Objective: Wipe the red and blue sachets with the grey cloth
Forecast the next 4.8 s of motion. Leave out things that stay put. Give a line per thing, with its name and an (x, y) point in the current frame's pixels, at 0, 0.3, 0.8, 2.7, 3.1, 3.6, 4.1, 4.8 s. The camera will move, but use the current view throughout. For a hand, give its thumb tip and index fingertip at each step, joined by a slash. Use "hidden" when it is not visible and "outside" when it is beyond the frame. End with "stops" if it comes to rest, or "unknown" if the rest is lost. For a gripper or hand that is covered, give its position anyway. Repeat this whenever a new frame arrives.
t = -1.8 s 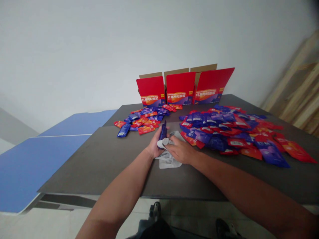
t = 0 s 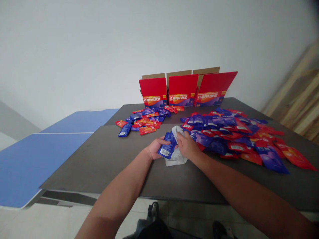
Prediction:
grey cloth: (176, 154) (173, 156) (175, 155) (172, 158) (170, 151) (170, 151) (171, 158) (172, 157)
blue sachet: (168, 145) (163, 137) (165, 140) (200, 140) (197, 140) stops
red sachet: (148, 130) (148, 130) (148, 130) (148, 130) (149, 128) (158, 132) (165, 134) (169, 141)
left hand: (170, 144)/(174, 137) (164, 134)/(167, 128) (168, 137)/(169, 134) (207, 136)/(209, 131) (152, 134)/(148, 126) (159, 130)/(158, 127) (161, 128)/(169, 131) (168, 132)/(175, 139)
right hand: (178, 139)/(175, 132) (175, 144)/(170, 141) (176, 141)/(171, 137) (172, 137)/(169, 134) (174, 139)/(169, 136) (175, 139)/(170, 134) (171, 150)/(164, 147) (175, 141)/(170, 138)

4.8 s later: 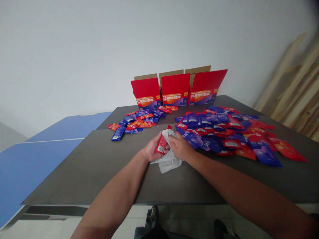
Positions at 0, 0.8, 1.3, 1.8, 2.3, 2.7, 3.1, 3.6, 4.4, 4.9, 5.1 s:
red sachet: (163, 142) (158, 137) (162, 142) (158, 137) (159, 139) (159, 141) (156, 136) (159, 139) (158, 136) (159, 141) (159, 142)
left hand: (163, 132)/(169, 139) (156, 129)/(165, 134) (164, 133)/(169, 140) (156, 133)/(165, 134) (156, 136)/(168, 131) (156, 141)/(166, 132) (156, 135)/(160, 125) (160, 136)/(164, 127) (157, 129)/(164, 133) (160, 130)/(169, 134) (162, 131)/(168, 139)
right hand: (170, 142)/(165, 139) (167, 148)/(161, 146) (169, 140)/(166, 136) (173, 136)/(169, 132) (166, 148)/(161, 145) (172, 140)/(168, 134) (168, 147)/(161, 144) (172, 142)/(166, 136) (163, 154)/(156, 150) (165, 149)/(160, 145) (168, 144)/(164, 140)

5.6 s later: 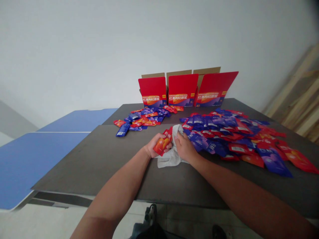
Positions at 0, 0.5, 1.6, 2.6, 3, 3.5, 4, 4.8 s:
grey cloth: (170, 155) (167, 158) (167, 151) (170, 159) (167, 151) (166, 151) (165, 151) (166, 166)
red sachet: (163, 142) (162, 136) (150, 130) (208, 138) (205, 138) stops
red sachet: hidden hidden (164, 121) (164, 121) (164, 121) (155, 119) (155, 124) (155, 140)
left hand: (166, 137)/(171, 141) (161, 129)/(171, 127) (146, 124)/(153, 120) (188, 120)/(192, 115) (144, 131)/(139, 123) (148, 126)/(138, 118) unknown
right hand: (176, 138)/(174, 131) (171, 148)/(163, 146) (172, 145)/(165, 140) (169, 144)/(166, 141) (171, 145)/(165, 140) (171, 145)/(165, 141) (171, 144)/(166, 139) (168, 159)/(160, 156)

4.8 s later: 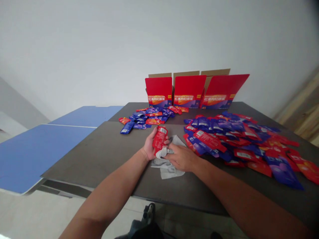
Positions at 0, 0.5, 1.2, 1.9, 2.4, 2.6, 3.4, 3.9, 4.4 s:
grey cloth: (168, 166) (169, 164) (175, 157) (170, 162) (173, 160) (175, 159) (176, 155) (173, 156) (176, 154)
red sachet: (159, 139) (156, 142) (157, 145) (158, 148) (159, 148) (158, 147) (159, 147) (157, 143) (161, 146)
left hand: (158, 128)/(168, 128) (161, 131)/(170, 136) (167, 133)/(171, 141) (169, 134)/(171, 143) (169, 133)/(172, 145) (168, 133)/(171, 142) (167, 136)/(174, 136) (166, 135)/(169, 131) (169, 139)/(173, 134)
right hand: (170, 159)/(162, 156) (172, 155)/(164, 151) (179, 143)/(175, 135) (174, 150)/(168, 143) (178, 143)/(173, 137) (179, 141)/(175, 135) (180, 143)/(174, 137) (178, 145)/(171, 142) (182, 140)/(176, 136)

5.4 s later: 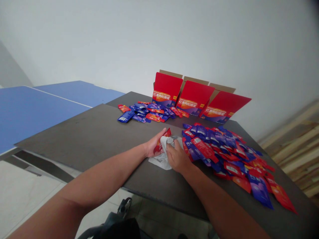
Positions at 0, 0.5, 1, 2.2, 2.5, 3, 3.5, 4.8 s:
grey cloth: (162, 157) (167, 158) (164, 158) (168, 155) (167, 155) (171, 153) (170, 152) hidden
red sachet: (161, 142) (163, 144) (162, 138) (162, 138) (163, 137) (163, 140) (163, 137) (207, 150)
left hand: (166, 130)/(171, 140) (169, 132)/(171, 146) (163, 129)/(172, 133) (165, 132)/(172, 133) (163, 130)/(172, 131) (166, 133)/(172, 133) (163, 130)/(169, 128) (209, 157)/(220, 154)
right hand: (168, 151)/(163, 145) (174, 145)/(169, 138) (171, 149)/(164, 144) (177, 144)/(171, 138) (175, 148)/(167, 143) (180, 142)/(175, 137) (180, 142)/(177, 134) unknown

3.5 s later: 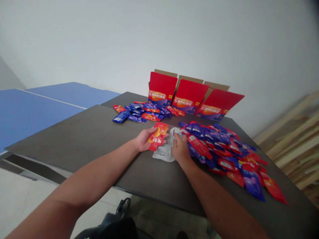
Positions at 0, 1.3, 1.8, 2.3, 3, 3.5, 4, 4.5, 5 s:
grey cloth: (166, 151) hidden (159, 148) (160, 148) (160, 148) (160, 156) (164, 155) (166, 155) (160, 157)
red sachet: (158, 136) (202, 147) stops
red sachet: (150, 117) (150, 117) (151, 117) (153, 118) (151, 122) (157, 133) (160, 137) (160, 140) (155, 134)
left hand: (158, 130)/(164, 127) (204, 154)/(215, 150) (160, 122)/(162, 119) (153, 123)/(153, 116) (151, 118)/(153, 118) (158, 131)/(161, 125) (162, 134)/(166, 131) (161, 137)/(166, 134) (154, 124)/(163, 131)

